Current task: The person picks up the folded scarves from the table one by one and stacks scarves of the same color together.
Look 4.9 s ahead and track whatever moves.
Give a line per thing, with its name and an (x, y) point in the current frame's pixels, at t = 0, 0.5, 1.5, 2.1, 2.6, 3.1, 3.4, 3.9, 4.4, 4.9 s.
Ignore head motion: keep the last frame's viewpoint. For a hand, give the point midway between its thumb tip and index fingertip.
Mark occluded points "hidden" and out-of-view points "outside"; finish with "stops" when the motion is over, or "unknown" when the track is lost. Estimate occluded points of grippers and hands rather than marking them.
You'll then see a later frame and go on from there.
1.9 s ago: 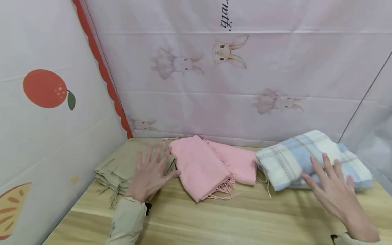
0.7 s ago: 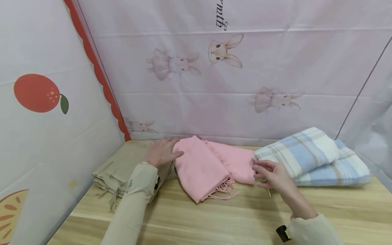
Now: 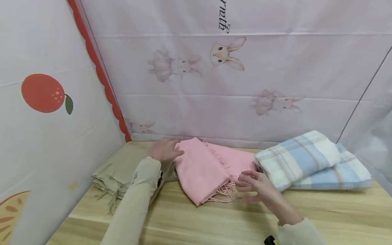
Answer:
pink fringed scarf: (200, 170) (200, 170) (199, 171) (201, 171) (202, 169) (202, 166) (204, 165) (211, 163) (217, 167) (221, 172)
left hand: (179, 146) (178, 145) (188, 143) (191, 144) (190, 150) (186, 147) (186, 145) (190, 145) (194, 151) (195, 158)
right hand: (237, 174) (226, 180) (212, 178) (205, 177) (203, 173) (207, 171) (212, 169) (223, 166) (233, 166) (237, 171)

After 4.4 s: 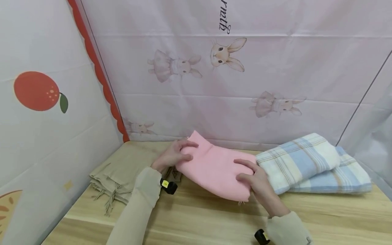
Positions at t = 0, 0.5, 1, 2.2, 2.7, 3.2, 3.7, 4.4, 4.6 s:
pink fringed scarf: (216, 168) (220, 173) (224, 183) (224, 211) (224, 214) (224, 216) stops
left hand: (193, 152) (194, 159) (194, 171) (193, 200) (192, 204) (191, 209) (191, 212) (194, 177) (195, 171)
right hand: (232, 168) (236, 173) (239, 181) (244, 204) (246, 209) (246, 214) (247, 215) (252, 177) (249, 173)

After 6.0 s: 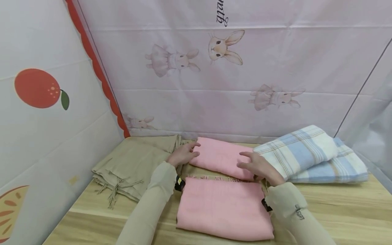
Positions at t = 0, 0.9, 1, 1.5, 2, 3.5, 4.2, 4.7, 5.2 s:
pink folded scarf: (223, 158) (223, 158) (223, 158) (220, 156) (216, 158) (217, 156) (219, 148) (221, 149) (224, 154)
left hand: (197, 148) (197, 147) (198, 148) (199, 146) (197, 150) (198, 147) (199, 139) (200, 140) (200, 145)
right hand: (236, 158) (234, 157) (233, 156) (231, 156) (229, 156) (227, 156) (229, 149) (231, 148) (234, 151)

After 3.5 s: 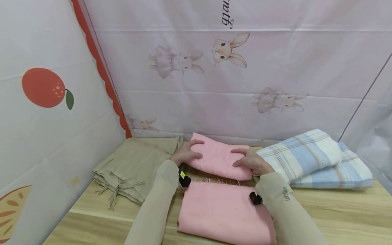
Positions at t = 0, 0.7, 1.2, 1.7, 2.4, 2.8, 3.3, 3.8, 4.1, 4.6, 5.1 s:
pink folded scarf: (220, 159) (221, 150) (223, 151) (226, 156) (229, 163) (230, 165) (231, 171) (231, 178) (230, 183) (230, 190) (230, 199)
left hand: (200, 149) (201, 141) (202, 142) (203, 147) (205, 153) (205, 157) (206, 162) (205, 168) (204, 174) (204, 181) (203, 190)
right hand: (229, 158) (231, 151) (234, 151) (236, 154) (240, 160) (242, 163) (243, 167) (244, 174) (243, 179) (245, 185) (245, 194)

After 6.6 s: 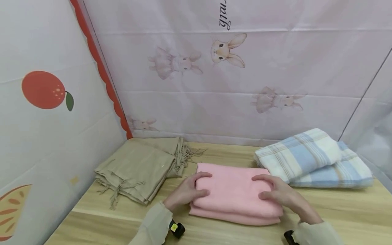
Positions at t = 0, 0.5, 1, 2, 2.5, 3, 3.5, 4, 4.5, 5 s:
left hand: (209, 183) (208, 183) (208, 184) (191, 169) (172, 162) (160, 157) (149, 154) (138, 153) (130, 153) (123, 152)
right hand: (252, 188) (252, 188) (252, 187) (252, 164) (226, 154) (200, 154) (182, 156) (175, 157) (169, 162) (163, 167)

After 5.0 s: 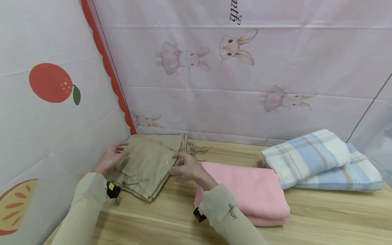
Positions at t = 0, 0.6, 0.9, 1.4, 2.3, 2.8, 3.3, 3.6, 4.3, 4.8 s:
left hand: (127, 148) (122, 149) (122, 149) (121, 151) (122, 150) (125, 155) (122, 152) (122, 148) (119, 152) (119, 157)
right hand: (168, 164) (163, 169) (159, 169) (156, 172) (153, 168) (155, 167) (156, 163) (157, 161) (158, 165) (160, 169)

